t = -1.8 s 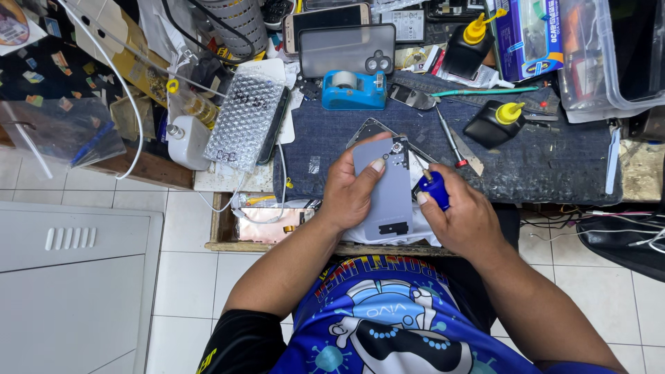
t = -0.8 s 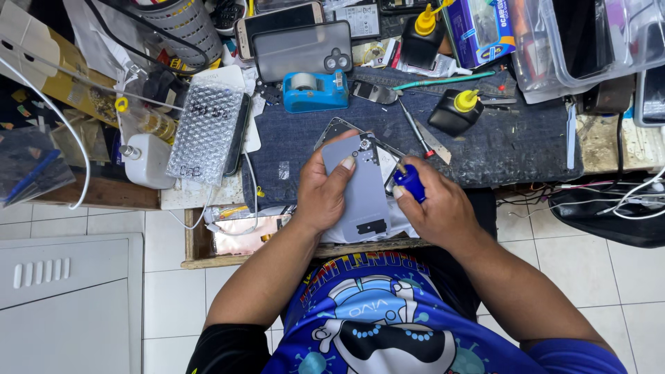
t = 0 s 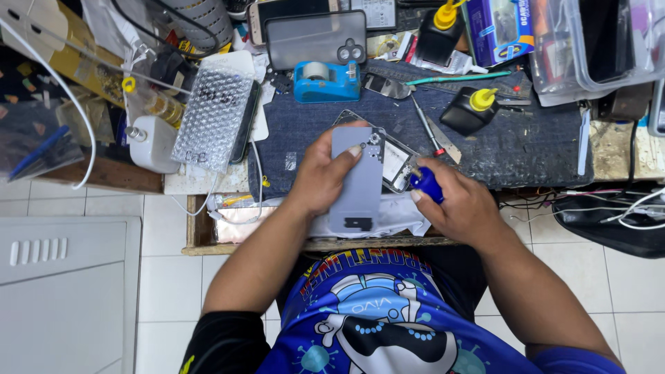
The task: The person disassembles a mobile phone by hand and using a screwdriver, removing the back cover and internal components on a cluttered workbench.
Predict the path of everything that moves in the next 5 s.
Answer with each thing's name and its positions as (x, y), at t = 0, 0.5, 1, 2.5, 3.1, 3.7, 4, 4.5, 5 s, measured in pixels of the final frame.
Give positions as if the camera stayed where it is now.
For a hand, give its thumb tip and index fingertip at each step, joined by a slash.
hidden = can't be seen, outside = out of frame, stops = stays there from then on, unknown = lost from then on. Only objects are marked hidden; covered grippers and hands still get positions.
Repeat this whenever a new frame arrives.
lavender-gray phone back cover: (357, 180) (330, 190) (291, 163) (291, 163) (291, 163) (291, 163) (292, 153) (280, 188) (329, 189)
blue-handled screwdriver tool: (427, 186) (445, 211) (437, 204) (529, 197) (468, 179) (435, 200) (441, 212) (401, 229) (414, 222)
left hand: (358, 151)/(363, 128) (350, 173)/(355, 135) (373, 185)/(382, 168) (172, 224)/(165, 207) outside (251, 185)/(243, 180) (305, 163)/(272, 120) (297, 198)/(259, 143) (339, 206)/(329, 151)
right hand: (416, 195)/(423, 159) (435, 221)/(436, 197) (424, 216)/(428, 184) (512, 208)/(509, 182) (456, 184)/(454, 168) (426, 207)/(423, 186) (432, 221)/(429, 199) (397, 241)/(386, 217) (407, 232)/(405, 206)

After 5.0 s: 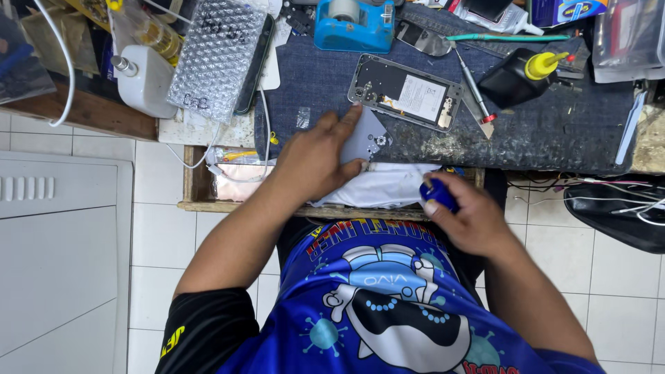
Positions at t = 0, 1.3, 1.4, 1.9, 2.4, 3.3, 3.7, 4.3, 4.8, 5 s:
blue-handled screwdriver tool: (439, 195) (431, 198) (429, 197) (424, 194) (426, 190) (424, 188) (431, 190) (433, 192) (434, 194) (428, 190)
left hand: (360, 169)/(356, 104) (363, 173)/(355, 121) stops
right hand: (429, 206)/(430, 177) (420, 203)/(428, 182) (419, 204)/(427, 181) (414, 201)/(421, 180) (415, 196)/(422, 173) (414, 196)/(424, 173) (419, 199)/(428, 174) (422, 201)/(433, 172) (423, 202)/(432, 178) (417, 198)/(428, 173)

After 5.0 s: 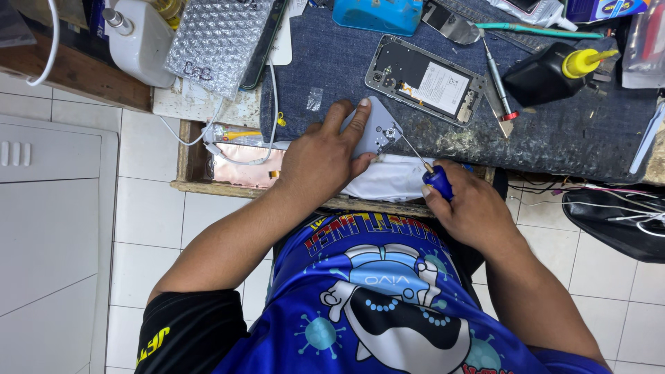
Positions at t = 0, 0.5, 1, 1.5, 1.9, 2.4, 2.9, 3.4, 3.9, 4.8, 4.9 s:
blue-handled screwdriver tool: (437, 182) (429, 180) (432, 187) (428, 188) (428, 190) (426, 193) (426, 188) (424, 196) (428, 191) (416, 188) (417, 185)
left hand: (371, 162)/(365, 101) (372, 161)/(365, 100) (372, 162)/(364, 101) (373, 158)/(359, 101) (379, 171)/(357, 103) (378, 171)/(358, 103) (377, 167)/(356, 101) (376, 168)/(355, 102) (378, 169)/(355, 99) stops
right hand: (426, 190)/(438, 164) (418, 186)/(427, 163) (420, 193)/(429, 170) (417, 196)/(426, 171) (416, 199)/(426, 170) (415, 203)/(424, 173) (414, 199)/(422, 172) (411, 205)/(419, 175) (413, 203)/(420, 176) (405, 195)/(412, 173) (406, 194)/(413, 171)

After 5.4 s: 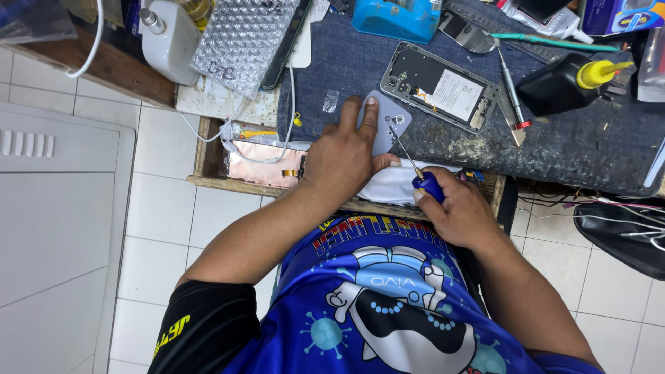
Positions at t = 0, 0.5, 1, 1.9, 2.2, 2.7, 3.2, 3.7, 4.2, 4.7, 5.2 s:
lavender-gray phone back cover: (375, 140) (376, 140) (375, 141) (369, 158) (370, 157) (370, 154) (326, 82) (316, 86) stops
blue-handled screwdriver tool: (428, 187) (432, 189) (434, 200) (429, 197) (430, 195) (441, 196) (465, 180) (475, 210) (463, 232) (546, 203) (537, 160)
left hand: (396, 165)/(369, 100) (400, 163)/(368, 98) (397, 166)/(366, 99) (387, 168)/(377, 134) (388, 167)/(378, 133) (391, 170)/(377, 129) (365, 98)/(337, 63) (406, 194)/(407, 181) (376, 221)/(377, 204) (127, 154)/(119, 146) (45, 109)/(54, 107)
right hand: (417, 195)/(422, 177) (421, 197)/(421, 184) (423, 207)/(426, 186) (419, 203)/(427, 182) (419, 203)/(428, 180) (429, 203)/(433, 180) (451, 188)/(459, 161) (463, 227)/(468, 184) (453, 255)/(447, 205) (521, 220)/(531, 179) (500, 150)/(510, 124)

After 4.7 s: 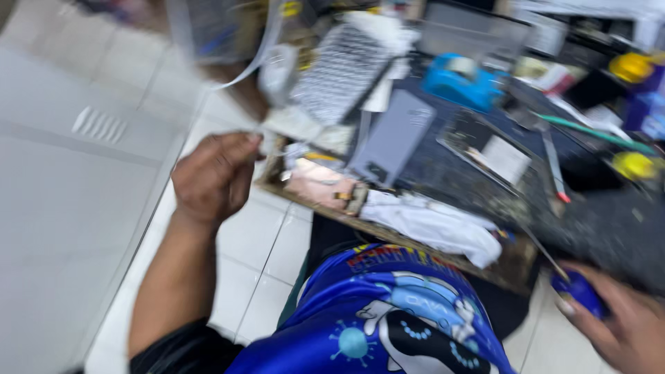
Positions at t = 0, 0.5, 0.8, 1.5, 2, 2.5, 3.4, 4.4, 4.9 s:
blue-handled screwdriver tool: (580, 292) (571, 251) (567, 283) (525, 281) (492, 280) (528, 266) (510, 255) (481, 244) (472, 240)
opened phone body with exposed battery: (485, 152) (485, 152) (485, 152) (499, 143) (508, 161) (493, 114) (488, 108) (493, 116) (472, 115)
left hand: (254, 152)/(258, 144) (183, 105)/(189, 106) (189, 67)/(193, 71) (489, 150)/(513, 125) (485, 145)/(505, 136) (496, 125)/(503, 107) (478, 122)/(495, 86) (457, 94)/(511, 96) (419, 105)/(492, 95)
right hand: (554, 302)/(567, 266) (536, 234)/(548, 213) (546, 291)/(554, 259) (492, 355)/(481, 327) (505, 306)/(512, 252) (511, 278)/(523, 244) (493, 260)/(512, 231) (468, 249)/(485, 221) (459, 243)/(474, 217)

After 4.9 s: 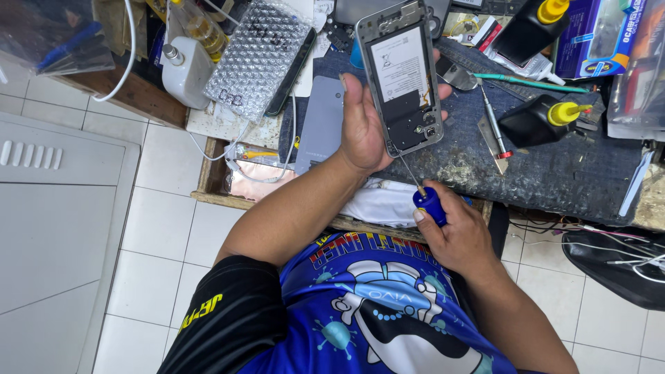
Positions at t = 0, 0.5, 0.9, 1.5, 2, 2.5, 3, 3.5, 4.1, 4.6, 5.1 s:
blue-handled screwdriver tool: (429, 206) (420, 205) (422, 202) (421, 206) (431, 204) (437, 205) (429, 205) (436, 201) (447, 199) (436, 203) (447, 203)
opened phone body with exposed battery: (400, 78) (374, 73) (379, 72) (377, 79) (384, 82) (407, 86) (395, 81) (405, 84) (422, 100) (419, 94) (421, 103)
left hand: (341, 78)/(415, 52) (318, 98)/(388, 42) (319, 97)/(392, 44) (319, 108)/(388, 51) (330, 104)/(400, 53) (351, 77)/(429, 61) (331, 87)/(415, 54) (339, 85)/(427, 55) (369, 66)/(445, 71) (360, 63)/(441, 67) (372, 62)/(449, 77)
right hand: (417, 212)/(428, 182) (411, 211)/(417, 184) (410, 209)/(418, 179) (410, 211)/(420, 182) (417, 209)/(431, 179) (424, 213)/(436, 181) (416, 212)/(427, 181) (422, 209)/(435, 178) (434, 210)/(446, 174) (422, 211)/(436, 177) (433, 215)/(446, 175)

